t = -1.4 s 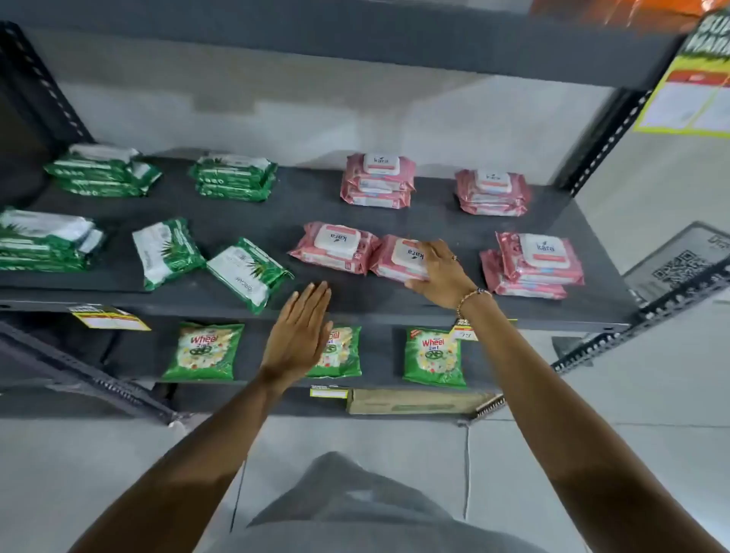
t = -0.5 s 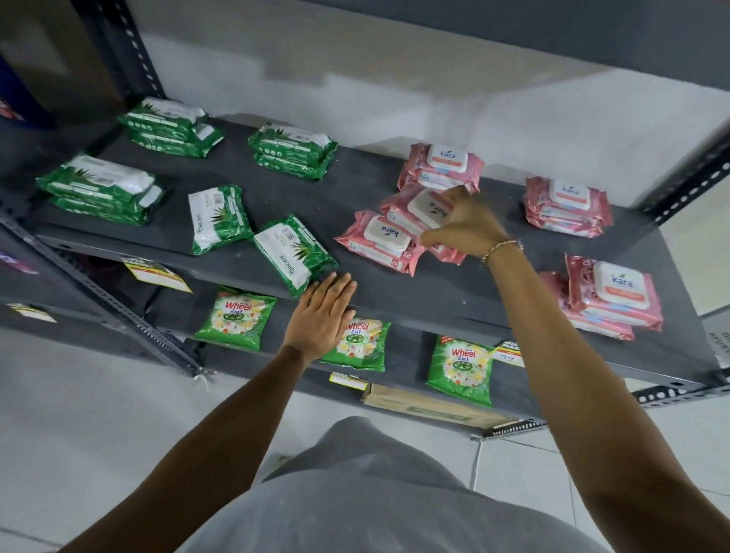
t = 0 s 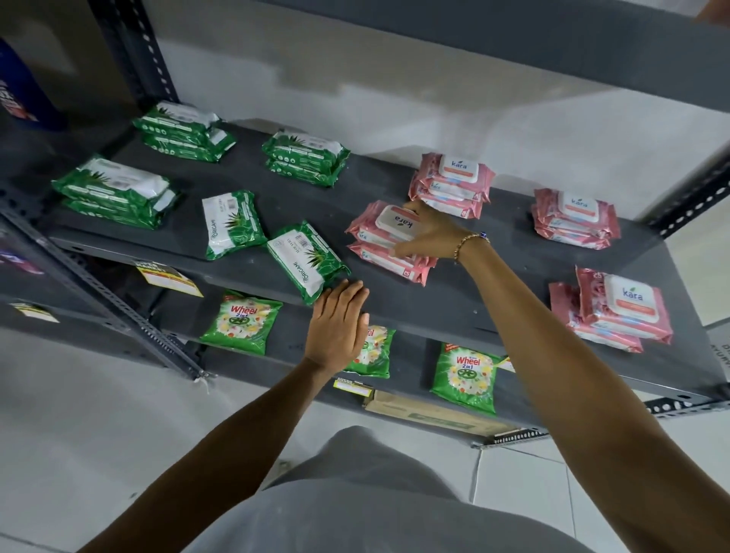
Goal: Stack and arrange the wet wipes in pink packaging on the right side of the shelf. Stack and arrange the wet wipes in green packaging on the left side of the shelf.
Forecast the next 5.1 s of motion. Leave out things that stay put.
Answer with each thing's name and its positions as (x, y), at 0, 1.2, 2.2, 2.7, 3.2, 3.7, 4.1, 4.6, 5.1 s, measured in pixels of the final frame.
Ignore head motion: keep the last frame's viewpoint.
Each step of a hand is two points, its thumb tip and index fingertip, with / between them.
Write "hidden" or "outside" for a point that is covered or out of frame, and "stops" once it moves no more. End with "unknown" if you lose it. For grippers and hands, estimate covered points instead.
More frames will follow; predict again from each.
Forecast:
pink wet wipes pack: (392, 227) (420, 240) (451, 259) stops
pink wet wipes pack: (390, 258) (429, 270) (440, 290) (438, 287) (447, 288) stops
green wet wipes pack: (307, 261) (307, 261) (307, 261) (307, 261) (307, 261) (295, 248) (273, 219) (218, 209) (241, 208)
green wet wipes pack: (233, 223) (233, 223) (233, 223) (233, 223) (233, 223) (233, 223) (233, 223) (233, 223) (246, 243)
left hand: (363, 311)/(362, 289) (401, 238)/(379, 260) (429, 244)/(432, 262) (431, 235)/(415, 268) (259, 222)/(263, 207) (176, 280)/(178, 246) (185, 270)/(182, 246) (183, 270)/(181, 247) (223, 202)/(223, 218)
right hand: (389, 251)/(399, 216) (440, 222)/(433, 231) (475, 256)/(471, 276) (475, 255)/(474, 279) (382, 227)/(378, 218) (275, 275)/(312, 235) (246, 227)/(296, 207) (187, 213)/(236, 193) (218, 215)/(259, 219)

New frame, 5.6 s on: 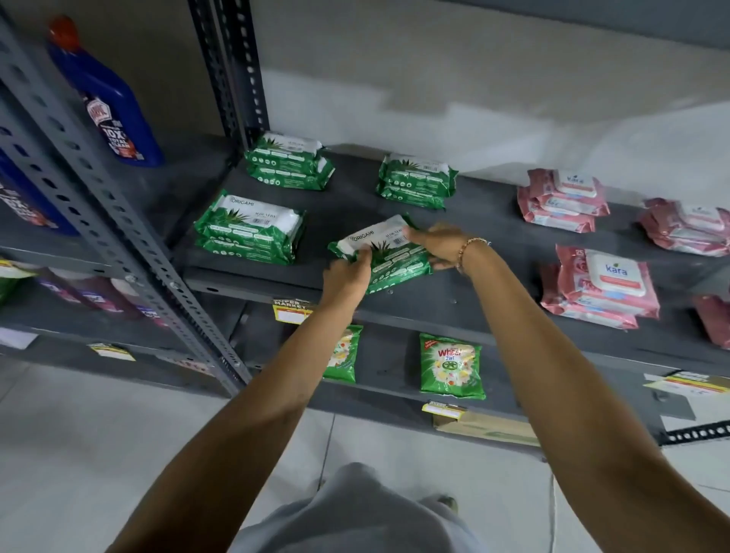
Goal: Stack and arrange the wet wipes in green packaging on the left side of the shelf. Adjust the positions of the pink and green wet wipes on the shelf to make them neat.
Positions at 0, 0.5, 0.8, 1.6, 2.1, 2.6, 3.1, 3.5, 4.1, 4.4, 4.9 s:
green wet wipes pack: (379, 244) (412, 244) (404, 242) (396, 241) (396, 241) (396, 241) (404, 241) (408, 244) stops
green wet wipes pack: (390, 273) (408, 273) (399, 270) (379, 268) (379, 268) (379, 268) (394, 270) (399, 275) (403, 275) (403, 276) (367, 270)
left hand: (368, 241)/(358, 268) (402, 231)/(376, 245) (394, 229)/(369, 240) (500, 243)/(497, 238) (568, 280)/(557, 299) (548, 264)/(537, 262) (383, 233)/(356, 245) (385, 231)/(375, 254) (387, 235)/(375, 248) (386, 237)/(357, 233) (445, 245)/(423, 215)
right hand: (399, 226)/(410, 244) (430, 251)/(436, 262) (426, 247)/(431, 260) (578, 249)/(569, 246) (630, 274)/(620, 298) (640, 263)/(639, 288) (448, 253)/(473, 282) (442, 272)/(441, 293) (442, 272)/(444, 282) (441, 270)/(445, 281) (590, 266)/(594, 250)

